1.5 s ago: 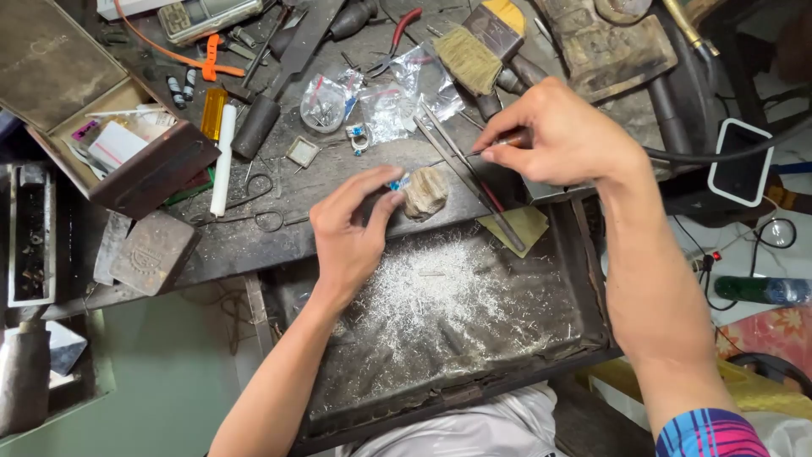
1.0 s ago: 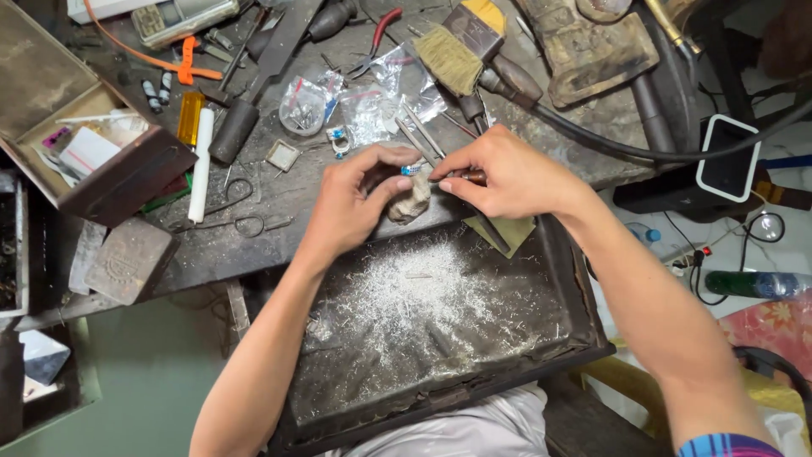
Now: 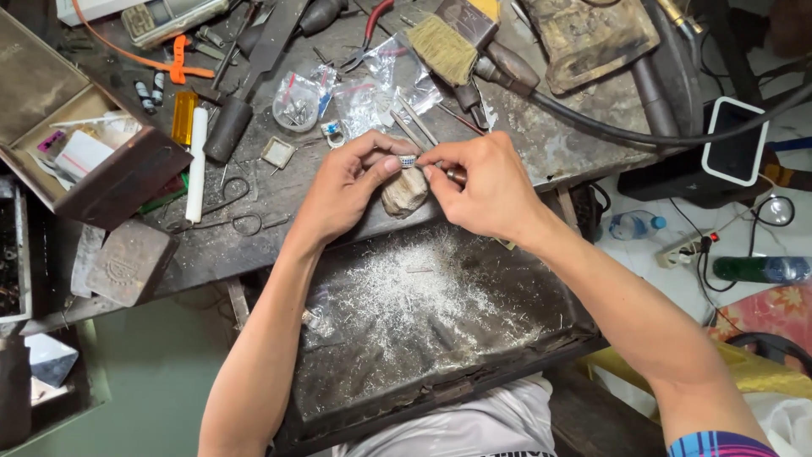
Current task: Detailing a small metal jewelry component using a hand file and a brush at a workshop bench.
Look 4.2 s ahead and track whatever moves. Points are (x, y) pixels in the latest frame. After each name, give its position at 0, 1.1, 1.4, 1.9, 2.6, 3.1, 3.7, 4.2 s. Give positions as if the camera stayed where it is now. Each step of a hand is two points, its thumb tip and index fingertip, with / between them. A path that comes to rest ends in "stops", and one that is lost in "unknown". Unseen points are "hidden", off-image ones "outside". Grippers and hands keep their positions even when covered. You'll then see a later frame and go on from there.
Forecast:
left hand: (400, 158)/(414, 148) (419, 189)/(407, 157) (404, 163)/(408, 151) stops

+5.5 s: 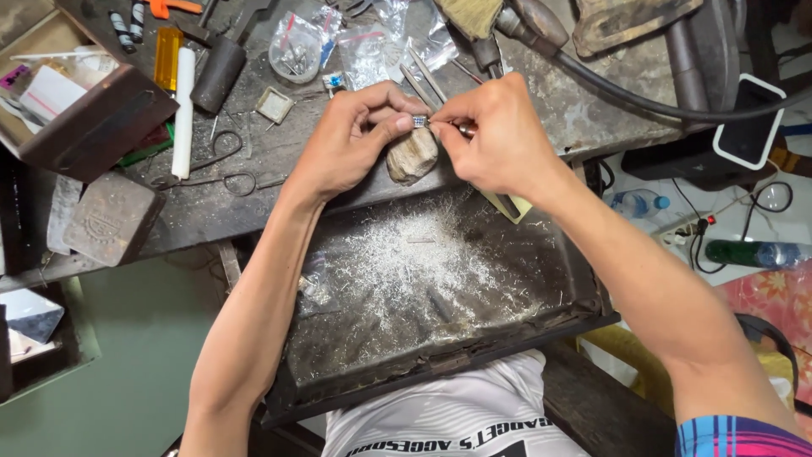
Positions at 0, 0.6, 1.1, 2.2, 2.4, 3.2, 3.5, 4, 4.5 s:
right hand: (435, 124)/(426, 136) (434, 133)/(427, 143) (436, 126)/(422, 125) (436, 128)/(425, 120) (436, 127)/(424, 120) (436, 124)/(422, 127) stops

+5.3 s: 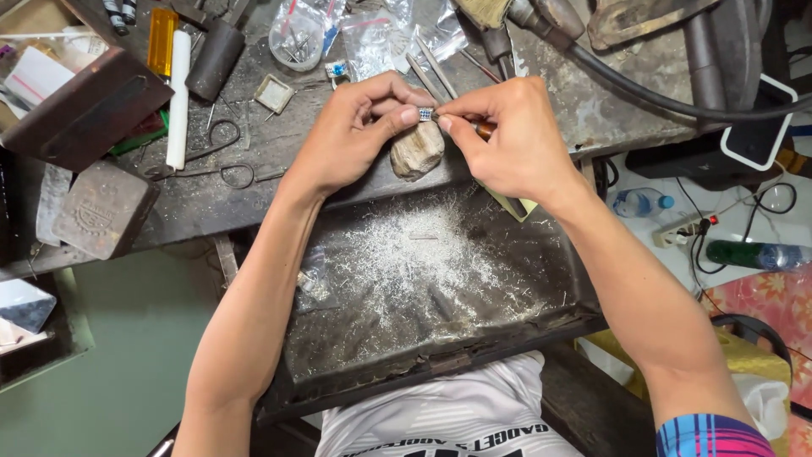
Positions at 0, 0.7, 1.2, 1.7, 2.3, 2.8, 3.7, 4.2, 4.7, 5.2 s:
small hand tool with brown wooden handle: (480, 128) (479, 130) (480, 131) (475, 126) (479, 118) (480, 111) (480, 126) (478, 119) (477, 111) (472, 122)
right hand: (445, 118)/(432, 118) (444, 118)/(437, 114) (445, 119)/(437, 118) (443, 114)/(435, 125) (445, 119)/(436, 128) (436, 114)/(434, 120) (445, 116)/(434, 116) (442, 113)/(432, 119) (439, 112)/(440, 135) (449, 113)/(462, 142)

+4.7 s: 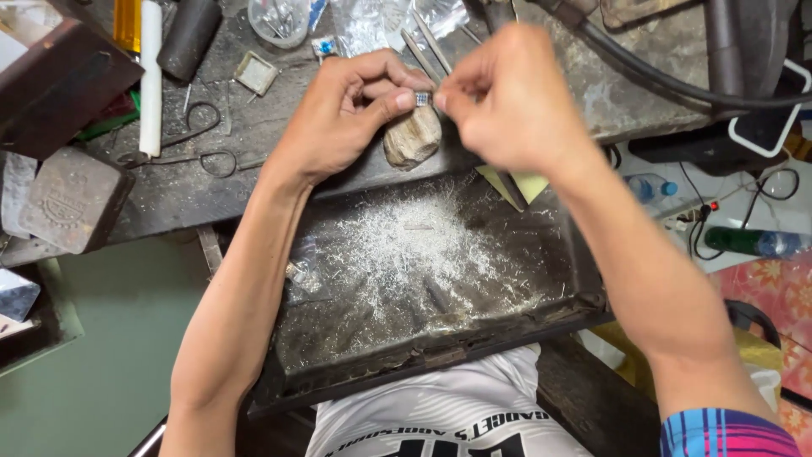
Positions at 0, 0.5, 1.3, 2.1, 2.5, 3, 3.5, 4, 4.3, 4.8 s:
silver ring with blue stones: (422, 98) (423, 99) (422, 99) (423, 99) (421, 98) (423, 99) (425, 99) (421, 100) (416, 97) (407, 89)
small hand tool with brown wooden handle: (477, 96) (472, 109) (472, 120) (480, 107) (477, 99) (472, 108) (475, 107) (478, 124) (483, 126) (478, 120)
left hand: (415, 99)/(415, 99) (416, 99)/(411, 99) (418, 97)/(412, 100) (417, 99)/(411, 100) (416, 97)/(413, 99) (420, 97)/(412, 99) (417, 98)/(412, 100) (414, 102)/(415, 100) (417, 112)/(418, 68) (417, 106)/(412, 59)
right hand: (436, 97)/(437, 122) (446, 98)/(460, 131) (445, 108)/(430, 117) (437, 103)/(438, 116) (439, 99)/(429, 101) (442, 101)/(449, 127) (440, 101)/(445, 121) (445, 109)/(435, 108) (456, 112)/(446, 96) (444, 108)/(438, 85)

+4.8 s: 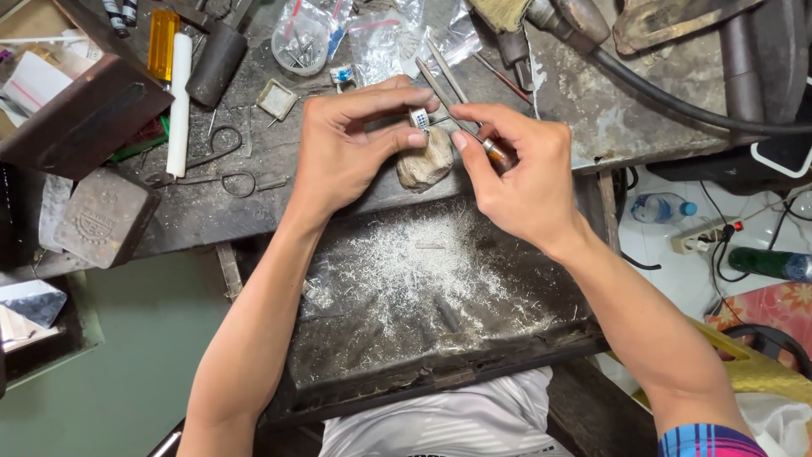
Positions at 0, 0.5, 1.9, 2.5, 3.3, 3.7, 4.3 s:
silver ring with blue stones: (420, 119) (418, 124) (432, 127) stops
left hand: (429, 136)/(425, 91) (430, 135)/(419, 115) (426, 128)/(436, 120) stops
right hand: (456, 136)/(451, 114) (452, 139)/(446, 119) (457, 140)/(445, 129) (456, 140)/(446, 129) (457, 139)/(443, 137) (457, 140)/(437, 142) (458, 140)/(436, 147)

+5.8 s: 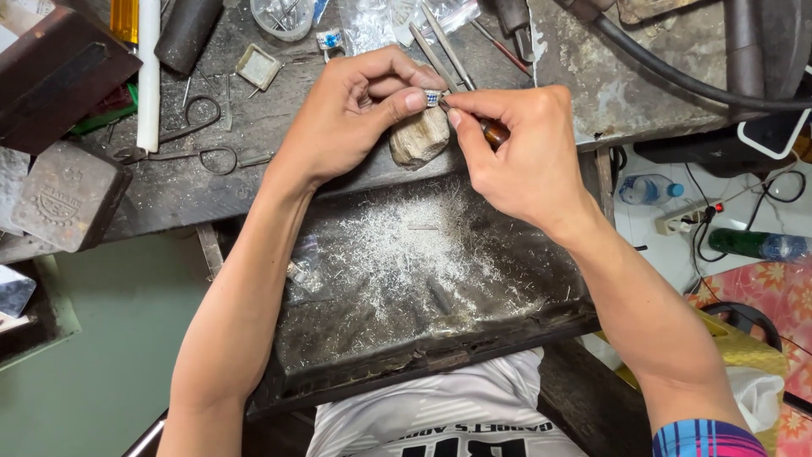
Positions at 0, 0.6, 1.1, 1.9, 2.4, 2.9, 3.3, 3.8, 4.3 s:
right hand: (455, 111)/(440, 105) (453, 111)/(438, 106) (457, 106)/(449, 126) (463, 111)/(471, 153) (454, 108)/(436, 105) (452, 111)/(443, 103) stops

